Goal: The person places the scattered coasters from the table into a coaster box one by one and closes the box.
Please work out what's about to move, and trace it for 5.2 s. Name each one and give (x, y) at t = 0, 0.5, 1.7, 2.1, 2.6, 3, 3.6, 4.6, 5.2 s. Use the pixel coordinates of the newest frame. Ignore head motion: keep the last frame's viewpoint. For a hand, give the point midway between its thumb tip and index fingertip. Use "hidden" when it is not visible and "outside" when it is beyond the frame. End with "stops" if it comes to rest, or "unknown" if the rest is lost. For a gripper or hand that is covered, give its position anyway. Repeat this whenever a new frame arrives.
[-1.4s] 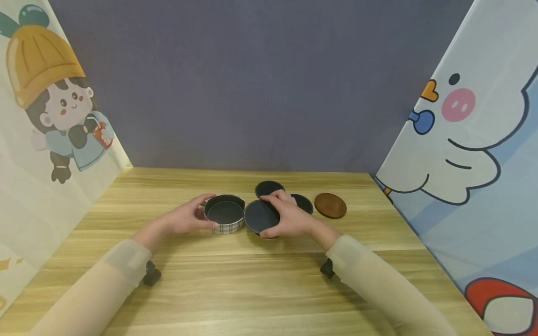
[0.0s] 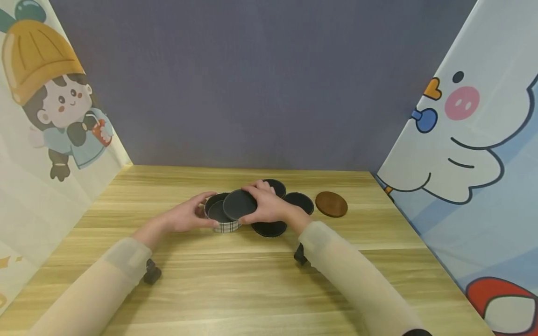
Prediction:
round black coaster: (240, 204) (233, 205) (224, 207) (224, 207) (225, 211) stops
right hand: (241, 205) (234, 205) (226, 206) (226, 207) (230, 205) (246, 206) (273, 215) (275, 227) (277, 236)

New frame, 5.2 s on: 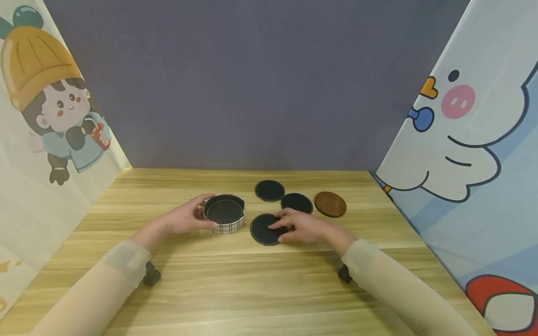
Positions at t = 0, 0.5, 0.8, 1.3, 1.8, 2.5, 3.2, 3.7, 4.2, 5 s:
round black coaster: (269, 230) (271, 239) (272, 241) (272, 244) (272, 243) (272, 243) (272, 244) (272, 244) (273, 243) (273, 234)
right hand: (276, 236) (279, 246) (280, 250) (280, 253) (286, 240) (277, 245) (270, 250) (270, 250) (271, 250) (270, 239)

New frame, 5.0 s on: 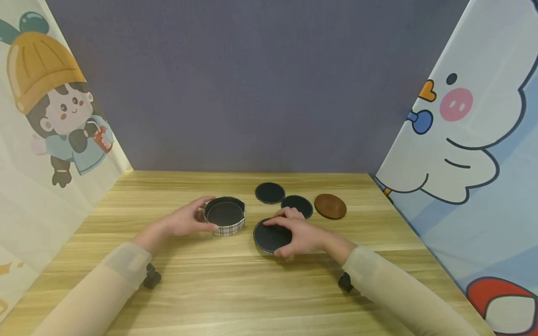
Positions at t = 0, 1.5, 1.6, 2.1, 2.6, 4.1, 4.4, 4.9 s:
round black coaster: (273, 235) (253, 225) (252, 224) (244, 215) (235, 211) (223, 211) stops
right hand: (270, 241) (251, 229) (249, 228) (240, 220) (233, 214) (221, 214) (221, 214) (226, 213)

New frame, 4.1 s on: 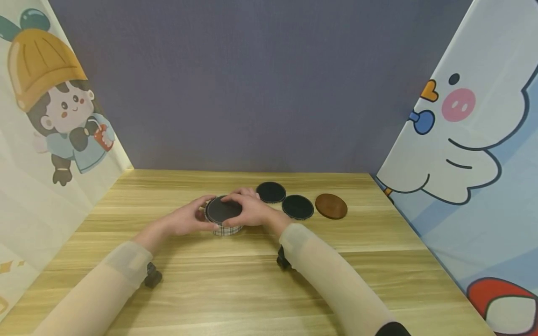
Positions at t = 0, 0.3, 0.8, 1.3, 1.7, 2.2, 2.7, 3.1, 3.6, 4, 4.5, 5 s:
right hand: (222, 213) (222, 213) (227, 213) (249, 211) (269, 217) (292, 218) (309, 215) (317, 210) (306, 207) (297, 209) (295, 210) (295, 217)

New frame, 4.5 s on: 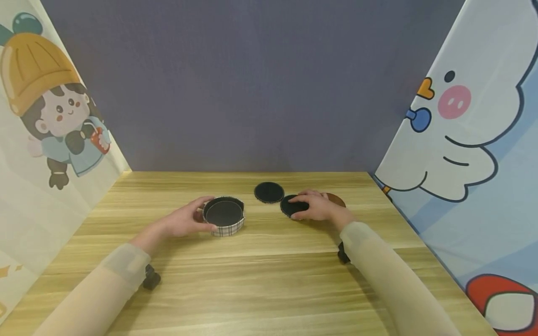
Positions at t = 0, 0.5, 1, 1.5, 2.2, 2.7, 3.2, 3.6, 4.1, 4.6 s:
round black coaster: (296, 207) (297, 213) (296, 220) (295, 226) (290, 237) (290, 237) (290, 238) (290, 237) (290, 238) (288, 231)
right hand: (293, 210) (293, 217) (294, 226) (294, 233) (289, 243) (293, 239) (290, 238) (288, 239) (289, 239) (288, 233)

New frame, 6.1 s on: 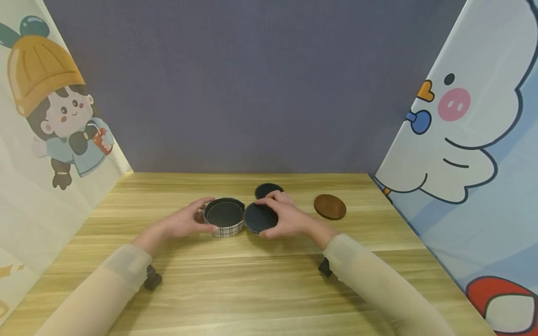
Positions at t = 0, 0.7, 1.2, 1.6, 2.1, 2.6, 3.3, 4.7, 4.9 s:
round black coaster: (261, 217) (244, 213) (237, 211) (232, 211) (225, 212) stops
right hand: (258, 219) (241, 214) (235, 212) (230, 212) (224, 213) (221, 214) (220, 215) (260, 208) (268, 208)

